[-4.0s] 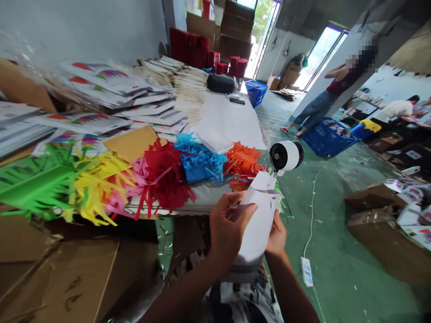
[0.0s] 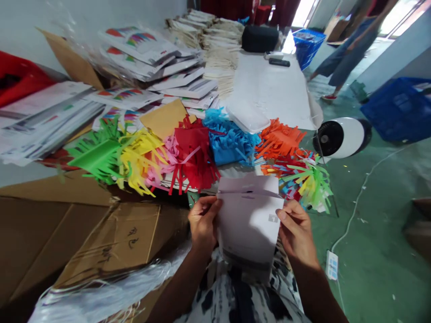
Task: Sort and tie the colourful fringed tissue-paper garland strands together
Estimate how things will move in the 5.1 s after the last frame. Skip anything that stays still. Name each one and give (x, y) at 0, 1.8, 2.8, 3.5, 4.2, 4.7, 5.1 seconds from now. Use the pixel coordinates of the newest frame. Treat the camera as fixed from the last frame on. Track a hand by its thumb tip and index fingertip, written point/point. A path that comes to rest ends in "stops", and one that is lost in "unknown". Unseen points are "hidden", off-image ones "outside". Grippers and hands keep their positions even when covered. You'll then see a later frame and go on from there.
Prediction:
white printed garland package: (248, 224) (252, 227) (255, 224) (249, 223) (256, 223) stops
right hand: (279, 211)/(283, 214) (288, 229)/(283, 229) (291, 223)/(289, 215) (276, 215)/(276, 206) (282, 214)/(284, 214) (289, 216)/(286, 218) (287, 213)/(287, 215)

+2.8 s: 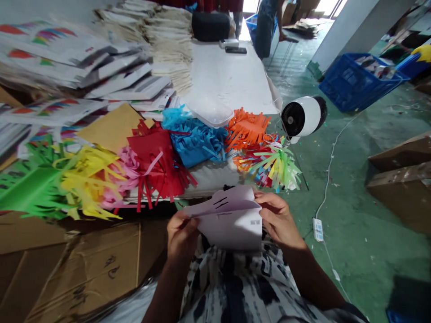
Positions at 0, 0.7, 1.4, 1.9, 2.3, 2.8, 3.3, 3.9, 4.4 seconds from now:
white printed garland package: (229, 221) (224, 220) (230, 219) (231, 220) (231, 220) (238, 222) (234, 220) (228, 207) (232, 212)
left hand: (195, 219)/(192, 213) (191, 213)/(187, 205) (202, 218)/(194, 220) (203, 218)/(195, 220) (203, 216)/(195, 218) (213, 199)/(208, 192) (206, 190)/(204, 191) (194, 192)/(192, 194) (197, 200)/(192, 202)
right hand: (259, 211)/(258, 203) (246, 207)/(245, 197) (253, 204)/(255, 203) (259, 204)/(258, 206) (258, 202)/(259, 203) (266, 191)/(273, 185) (260, 189)/(265, 177) (251, 203)/(254, 195) (258, 205)/(260, 203)

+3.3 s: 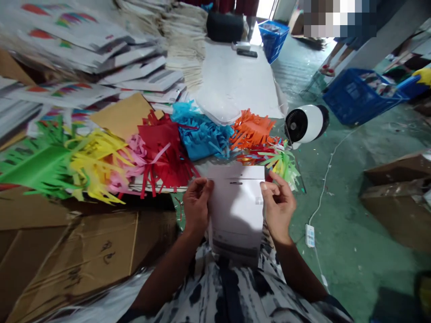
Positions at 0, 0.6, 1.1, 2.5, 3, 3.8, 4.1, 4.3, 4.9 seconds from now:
white printed garland package: (236, 213) (231, 200) (234, 205) (238, 209) (242, 213) (239, 214) (237, 215) (231, 218) (228, 224)
left hand: (212, 181)/(208, 183) (200, 183)/(196, 186) (202, 191)/(195, 193) (208, 186)/(203, 189) (222, 181)/(222, 179) (220, 190)/(221, 179) (218, 196)/(218, 182) (214, 190)/(218, 180) (205, 193)/(212, 194)
right hand: (262, 186)/(268, 175) (253, 198)/(257, 190) (260, 200)/(262, 198) (261, 196)/(265, 189) (267, 194)/(266, 191) (263, 192)/(259, 179) (258, 187)/(256, 185) (253, 185)/(250, 179) (250, 190)/(248, 196)

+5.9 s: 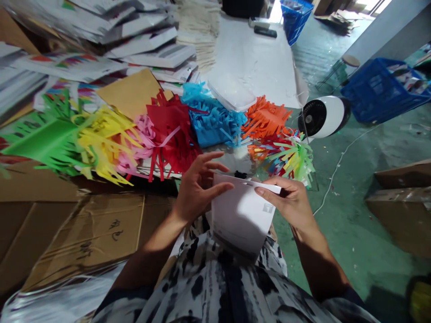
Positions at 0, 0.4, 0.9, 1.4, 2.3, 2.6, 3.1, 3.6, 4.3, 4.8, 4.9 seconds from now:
left hand: (238, 189)/(231, 168) (238, 186)/(238, 180) (238, 172)/(234, 185) (234, 179)/(238, 186) (246, 194)/(241, 187) (239, 200)/(240, 185) (239, 205)/(239, 187) (238, 205)/(239, 192) (234, 206)/(236, 193) stops
right hand: (255, 191)/(257, 192) (254, 190)/(254, 193) (248, 189)/(251, 174) (245, 191)/(252, 189) (246, 190)/(253, 191) (245, 188)/(251, 189) (244, 187)/(249, 190) (240, 188)/(245, 190) (237, 188)/(244, 190) (236, 191)/(245, 190) (237, 192)/(246, 190)

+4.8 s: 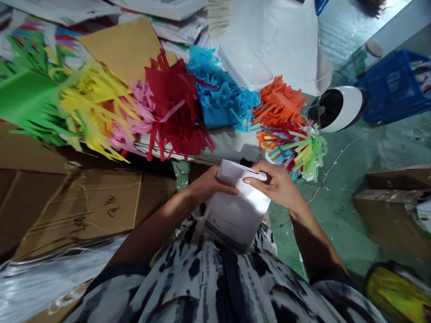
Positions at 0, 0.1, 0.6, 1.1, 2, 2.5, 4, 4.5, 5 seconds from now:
white printed garland package: (237, 205) (237, 204) (238, 203) (224, 201) (240, 131) (244, 97) stops
yellow sticker backing sheet: (123, 49) (123, 49) (123, 49) (123, 49) (116, 37) outside (278, 220) (228, 145) (233, 132)
left hand: (241, 194)/(241, 181) (241, 194)/(241, 183) (244, 173)/(239, 173) (210, 148)/(216, 149) (88, 14)/(92, 23) unknown
right hand: (244, 179)/(252, 178) (244, 180)/(253, 179) (247, 179)/(252, 180) (254, 163)/(249, 149) (258, 71)/(262, 69) outside (313, 170)/(301, 168) (288, 77)/(282, 84) (236, 71)/(241, 79)

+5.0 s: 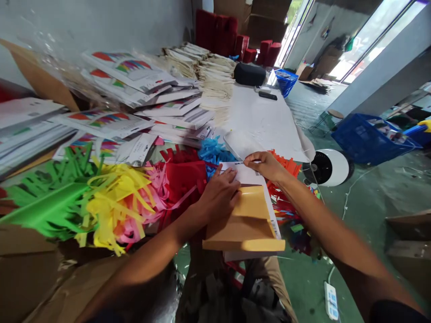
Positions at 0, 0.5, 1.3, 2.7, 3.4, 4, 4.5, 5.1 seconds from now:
white printed garland package: (251, 178) (251, 178) (246, 180) (240, 221) outside (295, 289) (291, 284) (289, 262)
yellow sticker backing sheet: (244, 218) (246, 219) (242, 219) (167, 180) stops
left hand: (240, 192)/(239, 192) (239, 192)/(238, 195) (239, 192)/(237, 192) (222, 213)/(219, 194) (292, 309)/(270, 267) (266, 250)/(254, 233) (265, 251)/(256, 240) (298, 224)/(288, 212)
right hand: (242, 164)/(245, 165) (235, 168)/(240, 171) (255, 163)/(250, 144) (245, 242)/(231, 226) (332, 295)/(309, 240) (301, 255)/(288, 237) (303, 258)/(286, 239) (319, 275)/(304, 258)

